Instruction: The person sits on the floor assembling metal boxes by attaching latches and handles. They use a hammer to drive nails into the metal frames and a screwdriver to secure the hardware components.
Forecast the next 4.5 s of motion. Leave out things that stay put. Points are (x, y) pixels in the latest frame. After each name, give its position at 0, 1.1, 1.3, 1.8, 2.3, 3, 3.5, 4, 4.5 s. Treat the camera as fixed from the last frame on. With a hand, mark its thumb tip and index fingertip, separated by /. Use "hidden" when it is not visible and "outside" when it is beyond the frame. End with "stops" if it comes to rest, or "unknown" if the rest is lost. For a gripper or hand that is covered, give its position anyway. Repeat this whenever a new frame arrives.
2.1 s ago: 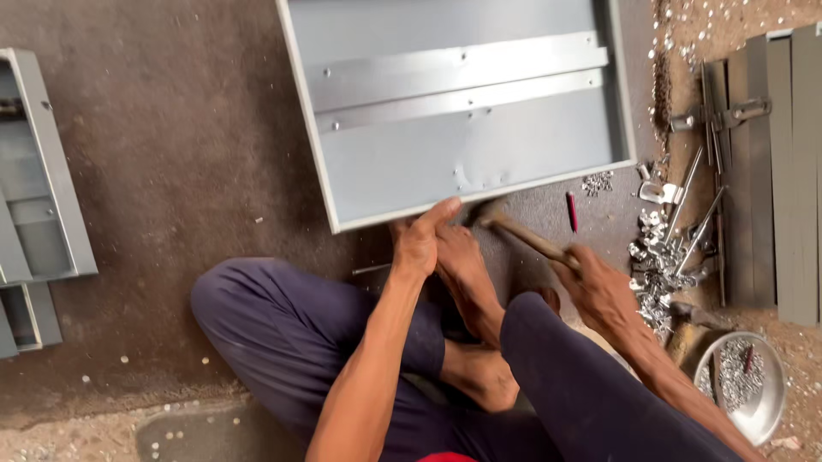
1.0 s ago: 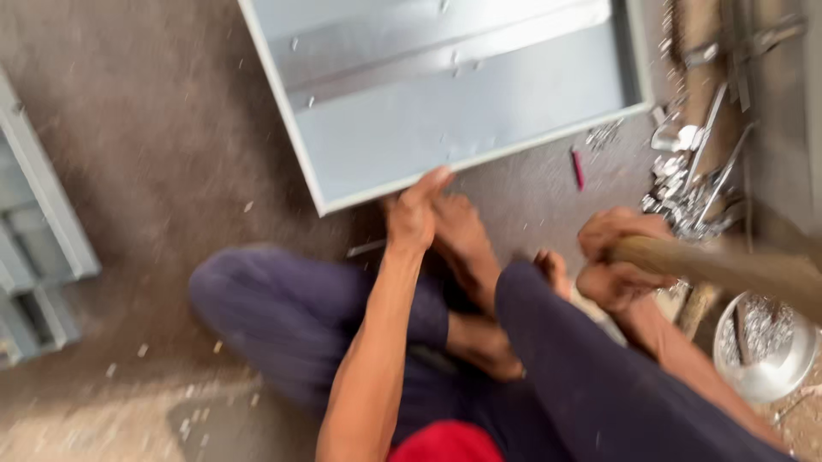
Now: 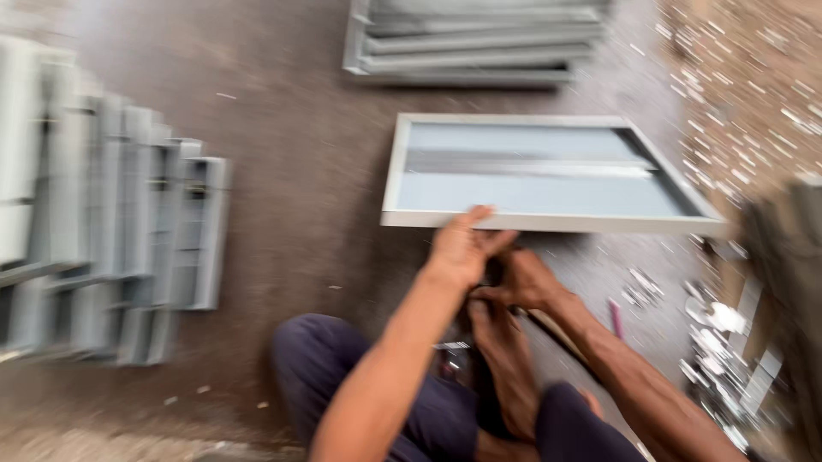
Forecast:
grey metal door panel: (533, 173) (528, 200) (534, 203) (539, 211) (534, 204) (529, 212) (550, 229) (527, 235) (522, 248)
wooden-handled hammer: (555, 334) (599, 368) (608, 357) (558, 334) (639, 355) (629, 362) (617, 370) stops
steel sliding latch bolt: (451, 358) (451, 358) (451, 358) (451, 358) (451, 358) (451, 358) (420, 353) (431, 353) (405, 314)
left hand: (487, 207)/(490, 206) (450, 257)/(431, 250) (454, 251)/(437, 241) (451, 252)/(433, 242) (448, 253)/(428, 249) (449, 155)/(421, 188) (480, 362)/(481, 344) (423, 338)/(429, 318) (399, 317)/(403, 302)
right hand: (484, 289)/(490, 261) (499, 322)/(518, 311) (472, 310)/(497, 308) (477, 315)/(501, 313) (479, 326)/(497, 315) (618, 336)/(574, 326) (742, 324)/(654, 288) (625, 340)/(619, 341) (690, 326)/(687, 315)

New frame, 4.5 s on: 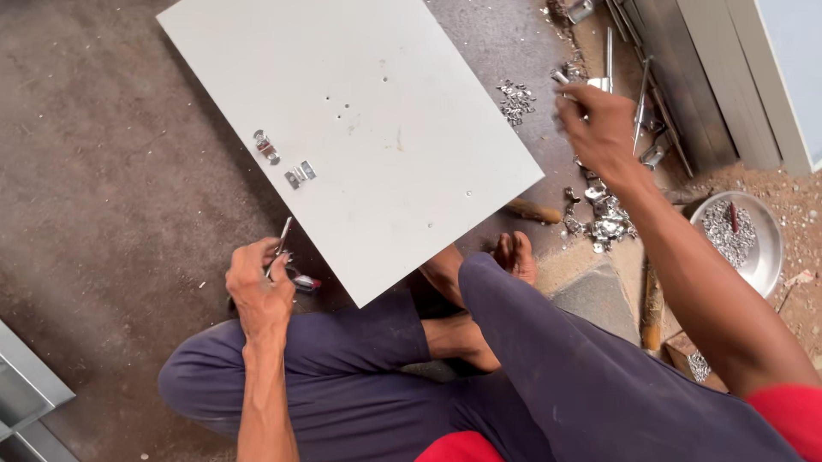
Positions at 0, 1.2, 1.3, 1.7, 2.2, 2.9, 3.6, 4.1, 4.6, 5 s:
steel sliding latch bolt: (279, 257) (327, 120) (327, 118) (301, 132) (313, 127) (315, 130) (316, 119) (323, 125) stops
small steel bolt guide bracket: (561, 80) (502, 91) (517, 106) (447, 109) (347, 112) (350, 117) (345, 110) (351, 117) stops
left hand: (280, 258)/(273, 242) (371, 98)/(371, 95) (364, 105)/(363, 104) (321, 134)/(319, 122) (345, 119)/(337, 116) (345, 123)/(339, 121) (344, 113)/(338, 102) (348, 120)/(345, 112) stops
right hand: (560, 105)/(555, 94) (501, 104)/(500, 105) (504, 110)/(503, 112) (489, 85)/(491, 86) (349, 96)/(349, 93) (361, 98)/(360, 104) (350, 50)/(355, 53) (367, 112)/(359, 109) (366, 115)/(378, 79) (362, 116)/(376, 82)

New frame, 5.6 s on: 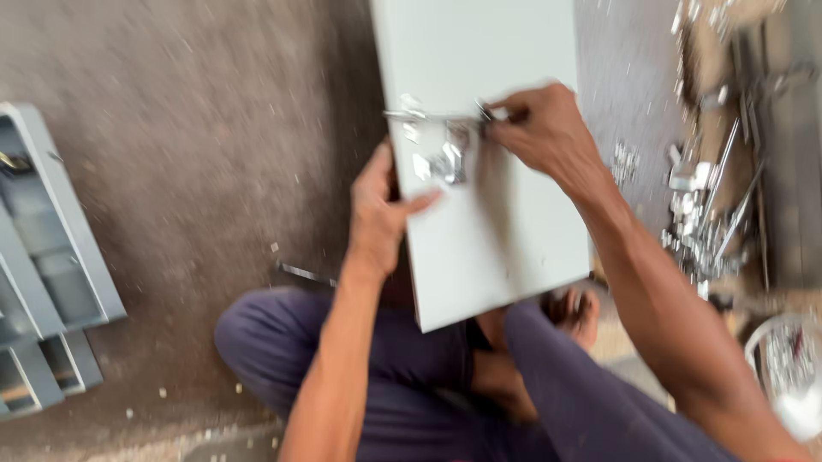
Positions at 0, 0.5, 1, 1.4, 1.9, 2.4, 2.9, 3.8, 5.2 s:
grey metal door panel: (485, 135) outside (471, 134) (466, 131) (419, 65) (399, 48) (424, 122) (426, 112) (490, 107)
wooden-handled hammer: (621, 284) (621, 284) (621, 284) (621, 284) (621, 284) (621, 284) (556, 237) (514, 160) (641, 109)
grey metal anvil block: hidden (455, 232) (453, 212) (452, 203) (451, 196) hidden hidden hidden hidden
steel sliding latch bolt: (447, 135) (473, 181) (498, 226) (499, 223) (459, 161) (439, 170) (478, 241) (473, 235) (523, 233)
left hand: (444, 195)/(422, 136) (651, 259)/outside (439, 227)/(444, 189) (421, 188)/(437, 173) (377, 105)/(405, 85) (367, 101)/(390, 84) (425, 175)/(445, 163) (419, 167)/(439, 157) (461, 176)/(484, 170)
right hand: (502, 128)/(497, 108) outside (529, 165)/(487, 158) (515, 160)/(471, 163) (451, 224)/(480, 139) (463, 147)/(498, 105) (587, 267)/(600, 244) (549, 230)/(538, 245) (592, 199)/(616, 183)

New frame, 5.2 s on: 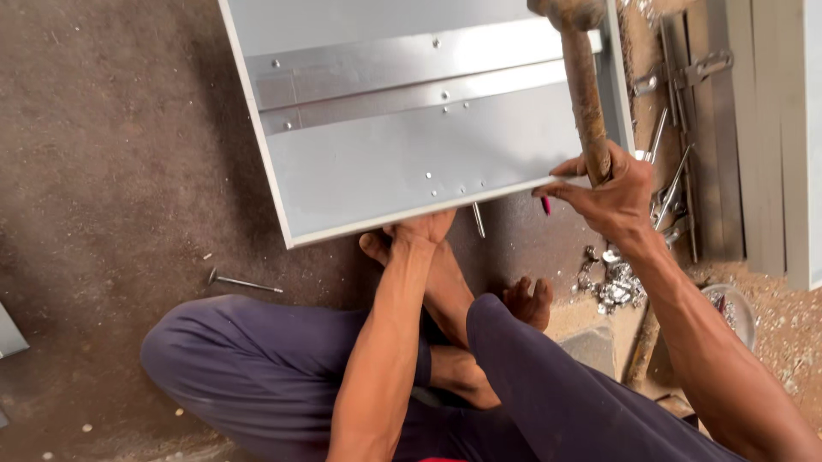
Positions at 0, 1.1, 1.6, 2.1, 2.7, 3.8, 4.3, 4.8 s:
grey metal door panel: (437, 90) (426, 85) (426, 80) (418, 64) outside outside outside hidden
wooden-handled hammer: (584, 90) (480, 147) (724, 224) (522, 250) (518, 213) stops
steel sliding latch bolt: (478, 219) (471, 205) (471, 205) (470, 202) outside hidden hidden hidden
left hand: (412, 164)/(435, 157) (401, 200)/(455, 137) (398, 182)/(456, 135) (386, 200)/(415, 156) outside (731, 4)/outside (659, 282)/(650, 281) (723, 225)/(711, 221)
right hand: (542, 183)/(564, 166) (527, 200)/(523, 229) (618, 232)/(572, 230) (548, 291)/(552, 300) (544, 146)/(541, 137) outside outside unknown

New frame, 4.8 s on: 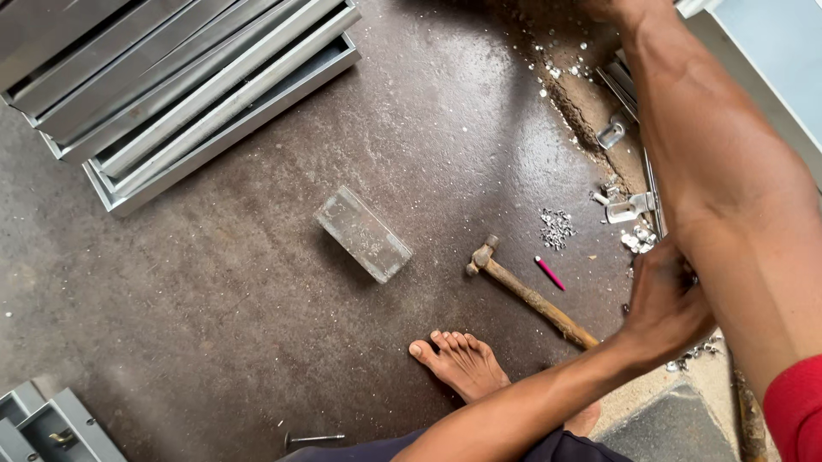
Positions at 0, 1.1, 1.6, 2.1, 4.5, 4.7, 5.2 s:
grey metal anvil block: (363, 235) (363, 235) (363, 235) (363, 235) (418, 267) (442, 288) (422, 278)
grey metal door panel: (777, 58) (777, 58) (777, 58) (777, 58) (777, 58) outside (608, 133)
left hand: (733, 280)/(720, 274) (756, 272)/(743, 255) (706, 279)/(698, 288) (425, 243)/(400, 221) (407, 315)/(418, 232) (429, 336)/(450, 256) (496, 360)/(476, 312)

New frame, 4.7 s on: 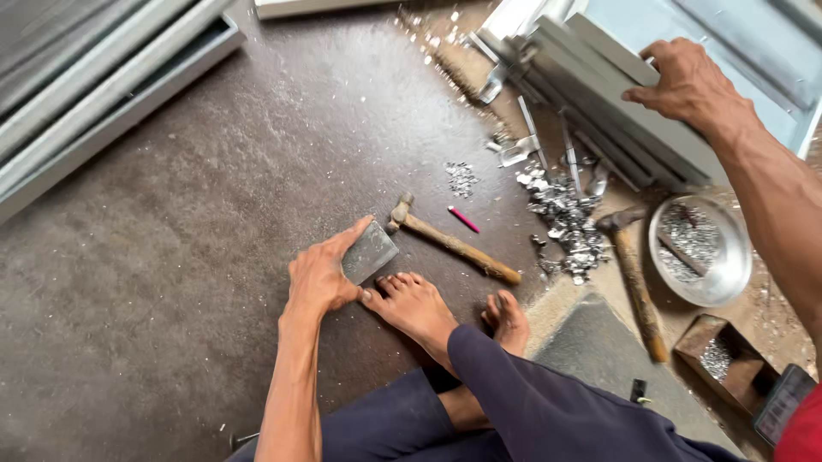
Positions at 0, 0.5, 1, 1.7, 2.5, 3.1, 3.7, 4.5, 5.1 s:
wooden-handled hammer: (452, 244) (452, 244) (452, 244) (452, 244) (452, 244) (536, 265) (555, 311) stops
grey metal anvil block: (367, 252) (346, 247) hidden hidden hidden hidden hidden hidden hidden
grey metal door panel: (719, 64) (472, 70) (304, 231) (294, 221) stops
steel sliding latch bolt: (528, 145) (528, 145) (528, 145) (528, 145) (528, 145) (528, 145) (528, 145) (528, 145) (560, 129)
handful of small steel brackets: hidden hidden hidden hidden (465, 246) (465, 229) (531, 236) (437, 246) (302, 265)
left hand: (361, 297)/(367, 215) (422, 296)/(397, 257) (295, 314)/(270, 301) (500, 222)/(488, 212) (470, 254)/(468, 246) (463, 235)/(452, 225) (518, 238)/(530, 231) (433, 237)/(435, 226) (301, 281)/(273, 261)
right hand: (380, 300)/(373, 282) (362, 284)/(361, 266) (426, 195)/(428, 202) (529, 217)/(525, 200) (488, 251)/(483, 240) (550, 294)/(543, 290) (552, 246)/(553, 240) (529, 190)/(535, 184) (571, 112)/(564, 106)

